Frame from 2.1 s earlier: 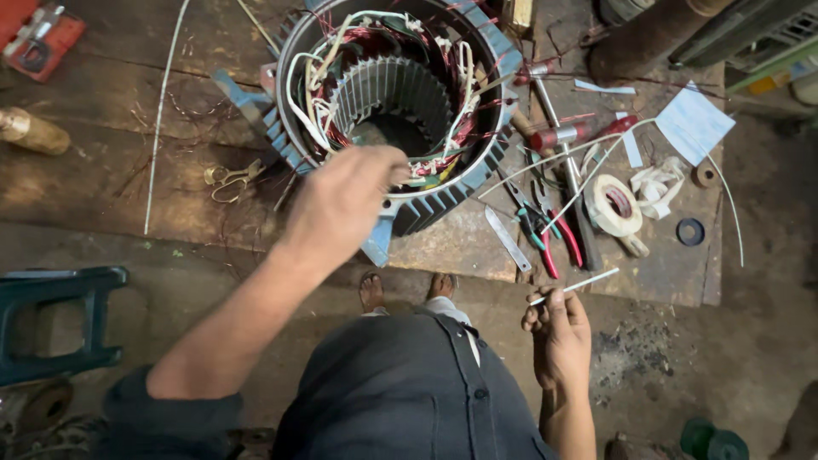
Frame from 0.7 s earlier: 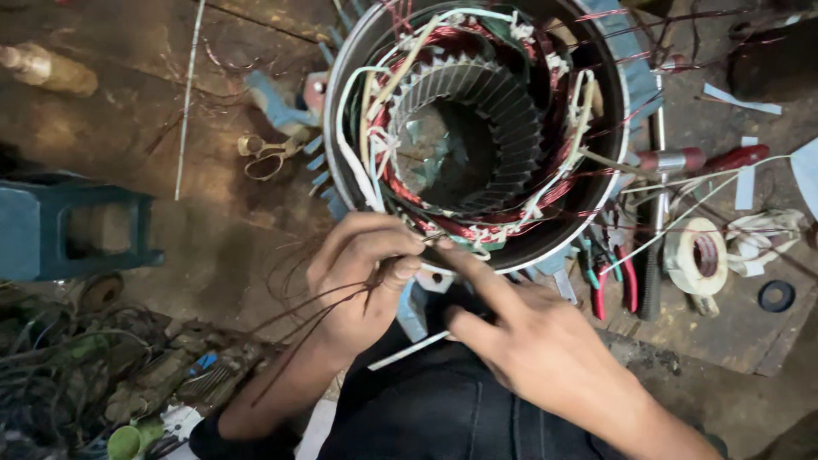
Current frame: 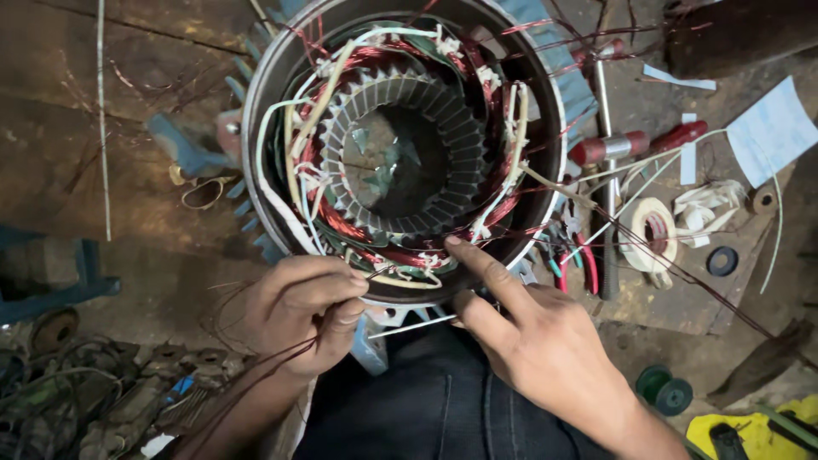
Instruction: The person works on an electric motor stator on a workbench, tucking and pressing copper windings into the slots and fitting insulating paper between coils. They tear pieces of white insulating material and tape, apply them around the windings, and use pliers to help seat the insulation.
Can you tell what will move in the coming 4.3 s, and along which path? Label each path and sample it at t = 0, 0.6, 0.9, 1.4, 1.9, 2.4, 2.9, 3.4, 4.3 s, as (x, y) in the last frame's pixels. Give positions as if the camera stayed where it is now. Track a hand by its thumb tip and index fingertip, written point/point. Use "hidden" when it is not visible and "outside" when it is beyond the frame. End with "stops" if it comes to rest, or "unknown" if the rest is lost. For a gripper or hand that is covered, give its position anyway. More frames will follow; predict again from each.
short white insulating sleeve: (419, 325) (460, 283) (440, 369) (372, 364) (423, 333) (467, 277) (474, 274) outside outside
copper winding lead wires: (275, 362) (279, 362) (270, 347) (267, 373) (272, 374) (279, 371) (258, 339) outside outside
left hand: (364, 296)/(350, 280) (368, 296)/(354, 280) (361, 290)/(353, 275) (370, 294)/(356, 279) (367, 298)/(355, 283) (363, 302)/(354, 286) (349, 291)/(342, 277) outside outside
right hand: (476, 327)/(472, 306) (502, 300)/(509, 281) (470, 356)/(479, 336) (427, 361)/(435, 335) (459, 337)/(475, 328) (497, 287)/(507, 280) (512, 285)/(518, 269) (637, 401)/(640, 382) outside

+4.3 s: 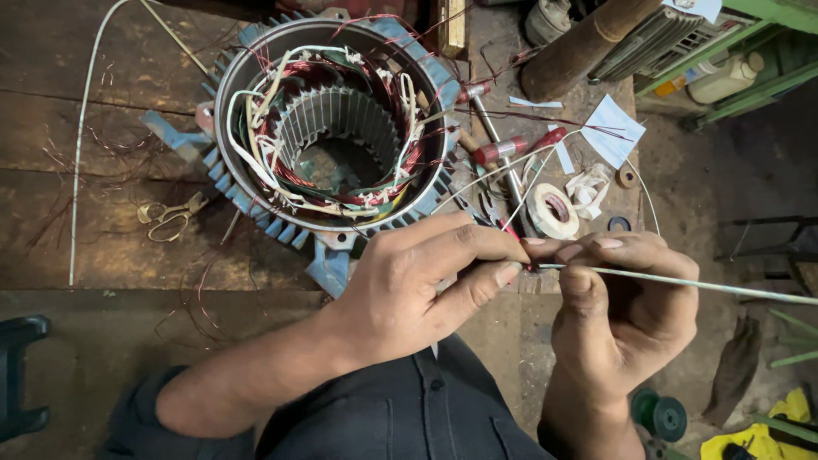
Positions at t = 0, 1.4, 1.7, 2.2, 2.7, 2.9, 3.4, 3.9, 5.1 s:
short white insulating sleeve: (690, 284) (649, 217) (650, 219) (653, 296) (604, 276) (616, 246) (537, 221) (525, 195) (484, 204)
copper winding lead wires: (529, 266) (528, 264) (527, 269) (517, 266) (475, 251) (448, 237) (436, 228) (424, 207) (423, 215)
left hand: (513, 272)/(516, 252) (513, 274)/(528, 245) (510, 282)/(529, 250) (517, 280)/(516, 251) (461, 263)/(464, 244) (433, 240)/(419, 226) (434, 239)/(423, 220) (378, 224)/(400, 211) (397, 226)/(410, 216)
right hand: (579, 267)/(605, 253) (573, 256)/(578, 245) (571, 260)/(577, 247) (547, 269)/(567, 271) (513, 263)/(517, 255) (531, 249)/(531, 241) (482, 221)/(477, 216) (487, 199)/(477, 199) (443, 208)/(434, 207)

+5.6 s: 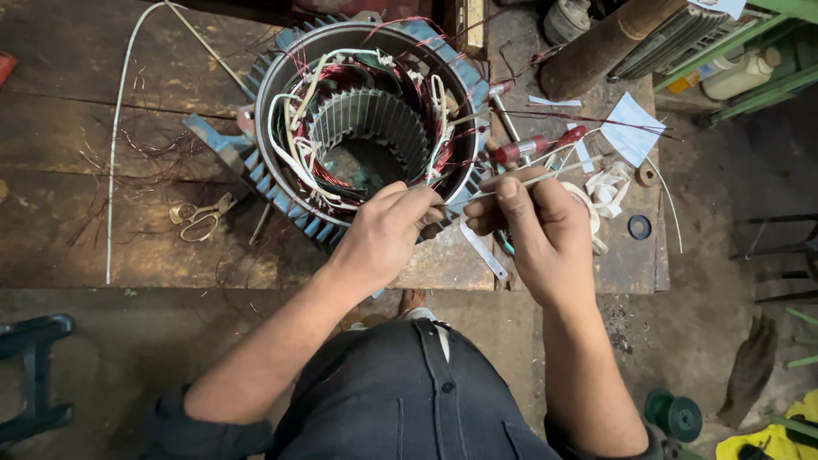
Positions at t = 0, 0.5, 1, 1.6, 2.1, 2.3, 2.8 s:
short white insulating sleeve: (527, 183) hidden hidden hidden hidden hidden (398, 204)
copper winding lead wires: (454, 203) (482, 258) (513, 320) (539, 295) (566, 269) (425, 223) (471, 211)
left hand: (412, 216)/(436, 205) (488, 266)/(517, 239) (483, 300)/(501, 289) (390, 209)/(401, 197) (379, 209)/(389, 202) (378, 209)/(387, 199) (390, 203)/(393, 192)
right hand: (509, 186)/(490, 189) (576, 254)/(559, 260) (548, 348)/(563, 336) (528, 299)/(503, 254) (533, 268)/(516, 255) (494, 282)/(516, 241) (491, 279)/(500, 270)

